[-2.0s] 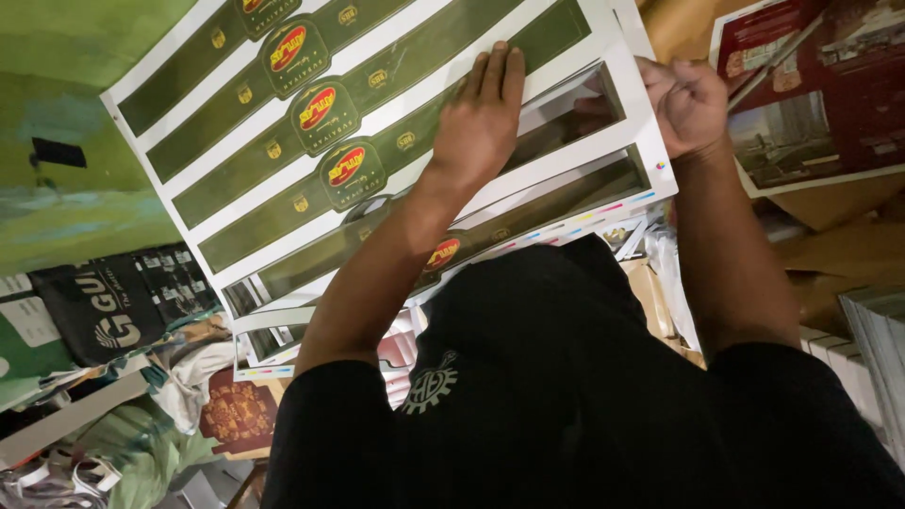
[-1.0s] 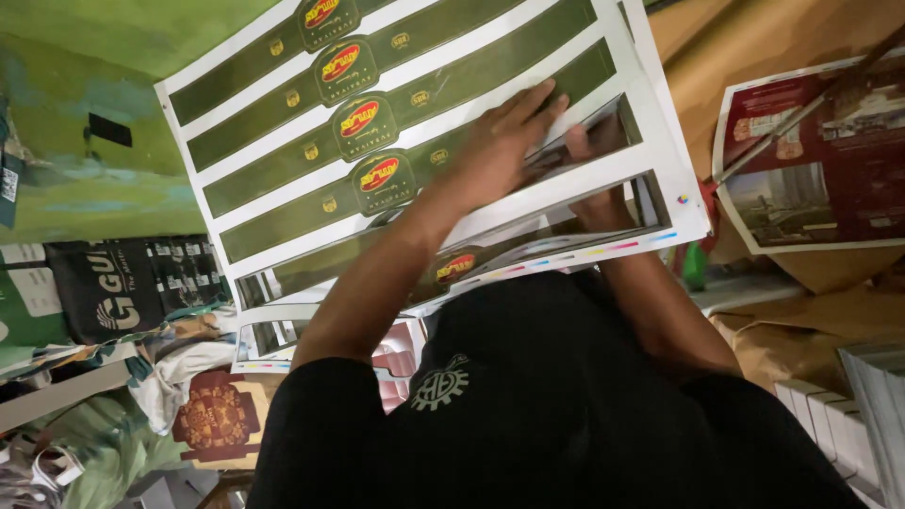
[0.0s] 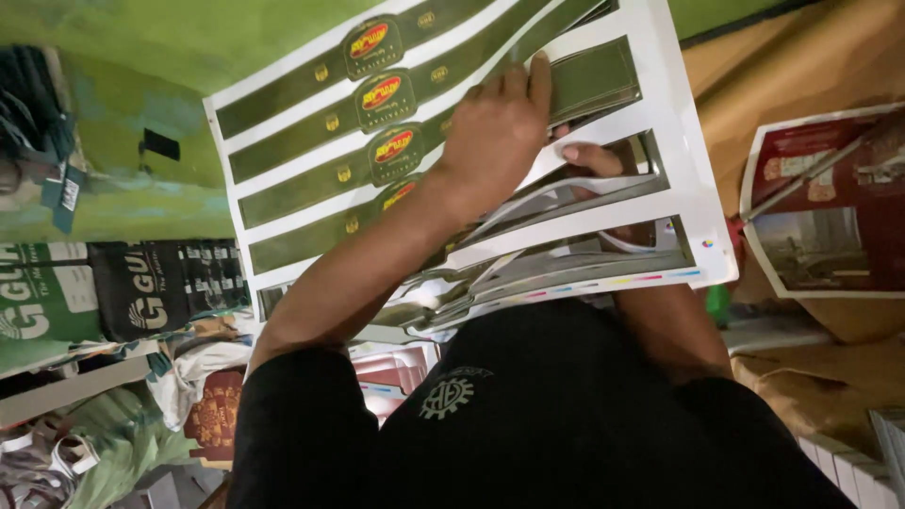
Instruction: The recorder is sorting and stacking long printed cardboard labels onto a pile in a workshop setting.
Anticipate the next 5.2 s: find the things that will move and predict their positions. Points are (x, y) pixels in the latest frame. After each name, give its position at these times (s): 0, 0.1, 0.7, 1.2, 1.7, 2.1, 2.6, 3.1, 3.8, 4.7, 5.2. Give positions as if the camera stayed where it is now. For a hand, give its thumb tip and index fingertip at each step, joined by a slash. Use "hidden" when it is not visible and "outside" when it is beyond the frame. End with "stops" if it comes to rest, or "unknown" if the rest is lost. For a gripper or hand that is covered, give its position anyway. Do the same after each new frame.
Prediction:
bundle of long green printed labels: (402, 198) (401, 196) (410, 200) (414, 196) (450, 204) (470, 168) (479, 167) (449, 186) (420, 206) (451, 198) (410, 200)
left hand: (556, 140)/(547, 54) (555, 112)/(548, 45) (559, 125)/(589, 67) (580, 116)/(600, 75) (560, 133)/(586, 98) (551, 131)/(595, 97) (528, 95)/(531, 26) (478, 146)/(453, 104) (465, 162)/(457, 145) (473, 209)/(430, 151) (419, 160)/(414, 141)
right hand: (569, 155)/(557, 155) (565, 153)/(551, 152) (719, 128)/(663, 137) (695, 89)/(674, 142) (685, 82)/(673, 130) (673, 83)/(666, 133) (677, 117)/(693, 131) (445, 211)/(465, 162) (463, 212)/(460, 173) (438, 183)/(452, 155) (483, 245)/(471, 205)

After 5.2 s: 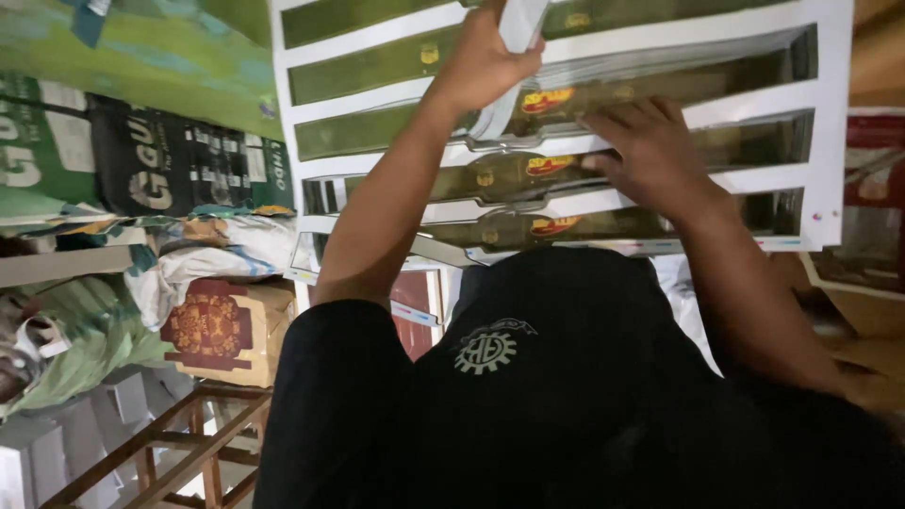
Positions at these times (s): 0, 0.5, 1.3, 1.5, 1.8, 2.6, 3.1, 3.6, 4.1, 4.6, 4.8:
bundle of long green printed labels: (498, 99) (503, 94) (501, 108) (502, 103) (507, 113) (502, 126) (508, 113) (505, 129) (497, 128) stops
left hand: (538, 43)/(534, 19) (554, 94)/(547, 60) (483, 74)/(498, 30) (487, 71)/(501, 31) (483, 79)/(497, 33) (494, 77)/(489, 67) (516, 57)/(478, 85) (512, 65)/(473, 90) (534, 86)/(490, 87) (519, 85)/(475, 102) (515, 84)/(475, 102)
right hand: (583, 161)/(582, 111) (491, 135)/(501, 91) (501, 112)/(518, 84) (508, 111)/(531, 80) (509, 133)/(530, 103) (509, 146)/(531, 95) (518, 127)/(540, 90) (512, 150)/(523, 131) (498, 155)/(519, 130) (499, 166)/(524, 115) (500, 167)/(523, 114)

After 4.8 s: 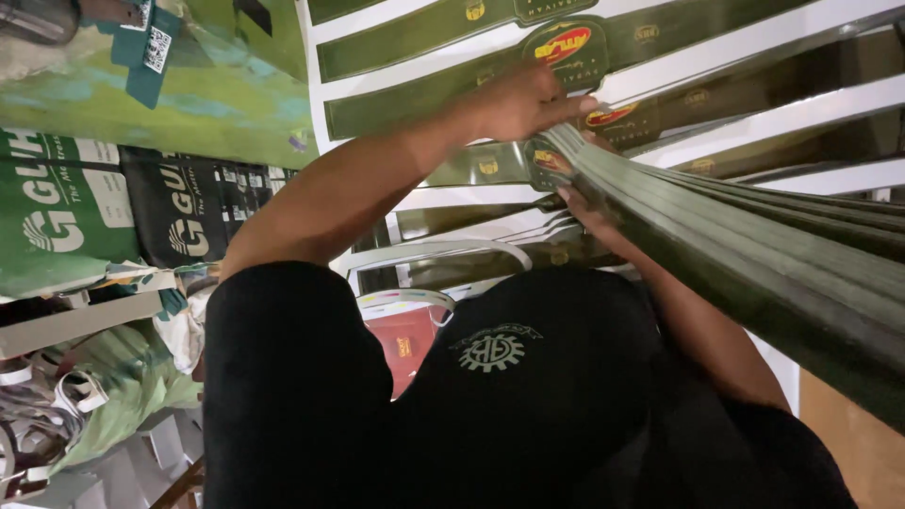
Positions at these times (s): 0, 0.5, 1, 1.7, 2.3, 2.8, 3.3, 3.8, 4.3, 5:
bundle of long green printed labels: (563, 156) (566, 154) (576, 152) (579, 166) (575, 154) (588, 106) (565, 82) (500, 81) (574, 106) (554, 124)
left hand: (592, 107)/(540, 127) (594, 106)/(532, 117) (587, 98)/(531, 117) (583, 105)/(524, 119) (558, 78)/(537, 95) (595, 179)/(566, 62) (576, 98)/(552, 34) (517, 91)/(506, 47) (517, 137)/(506, 75) (438, 128)/(442, 130)
right hand: (568, 191)/(591, 135) (577, 193)/(593, 140) (591, 184)/(610, 130) (609, 186)/(606, 146) (593, 178)/(601, 144) (589, 120)/(611, 81) (558, 202)/(561, 134) (512, 179)/(538, 103) (496, 147)/(496, 128) (467, 163)/(495, 111)

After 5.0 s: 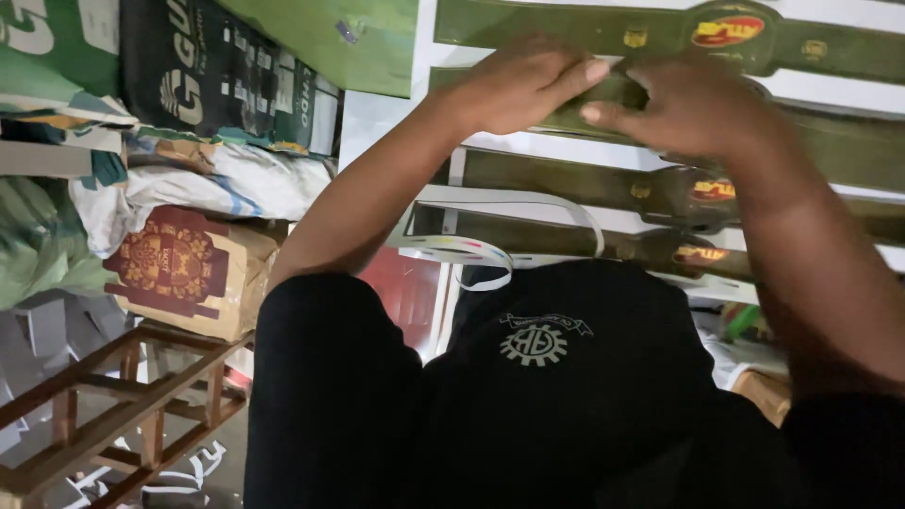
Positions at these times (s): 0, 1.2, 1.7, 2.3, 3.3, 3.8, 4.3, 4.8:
bundle of long green printed labels: (707, 113) (688, 131) (688, 127) (713, 145) (691, 185) outside outside outside
left hand: (602, 69)/(579, 74) (433, 14)/(437, 58) (436, 21)/(439, 60) (494, 229)/(490, 168) (462, 213)/(459, 169) outside outside (711, 14)/outside
right hand: (597, 121)/(632, 76) (462, 147)/(516, 123) (467, 158)/(512, 123) (494, 212)/(514, 164) (805, 217)/(813, 163) (863, 22)/outside (783, 15)/outside (744, 18)/outside

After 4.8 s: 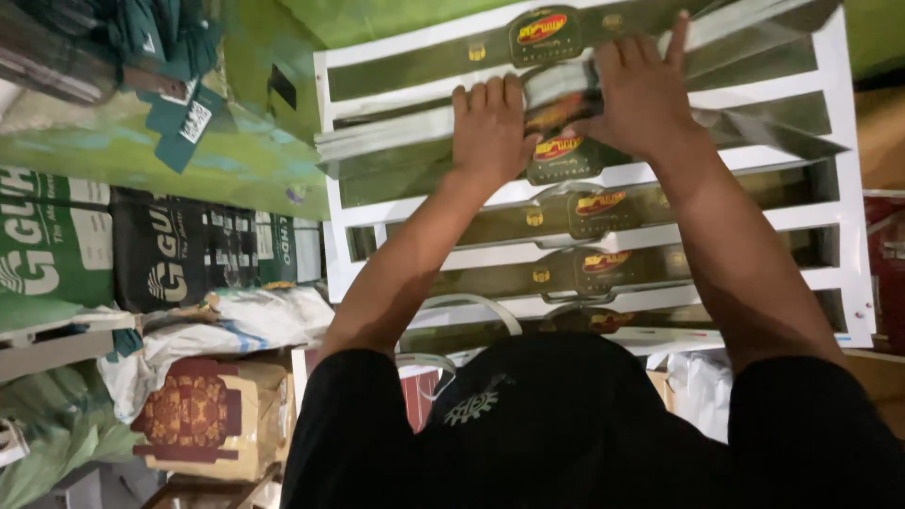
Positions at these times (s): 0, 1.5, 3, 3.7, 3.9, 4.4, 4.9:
left hand: (539, 142)/(514, 84) (542, 117)/(517, 46) (531, 116)/(530, 77) (419, 131)/(393, 102) (418, 131)/(396, 100) (383, 136)/(360, 107) (377, 149)/(355, 118)
right hand: (571, 134)/(607, 56) (551, 120)/(601, 19) (618, 100)/(642, 36) (670, 96)/(705, 55) (684, 95)/(725, 63) (757, 86)/(802, 51) (802, 102)/(836, 72)

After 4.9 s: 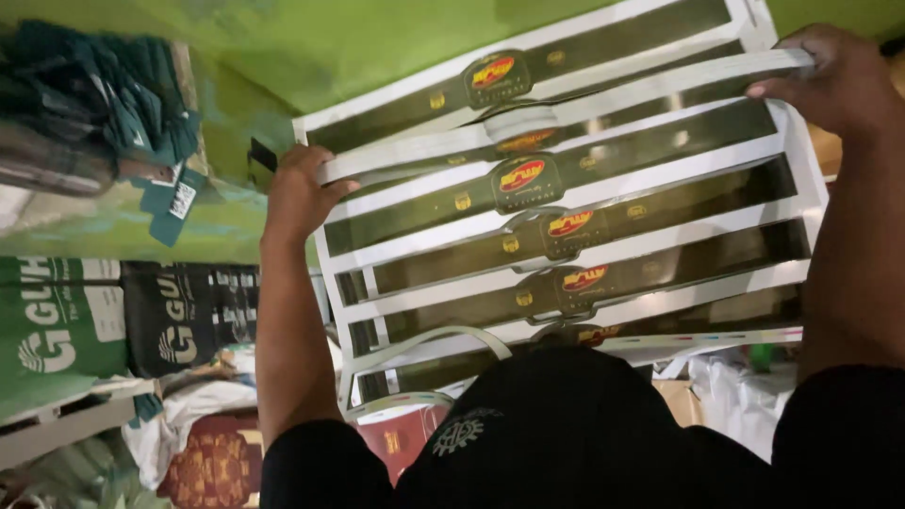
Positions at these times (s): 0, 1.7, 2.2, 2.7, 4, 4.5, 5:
left hand: (354, 190)/(331, 164) (343, 207)/(330, 177) (357, 215)/(349, 178) (352, 210)/(340, 176) (488, 161)/(465, 118) (501, 165)/(473, 115) (513, 164)/(491, 130)

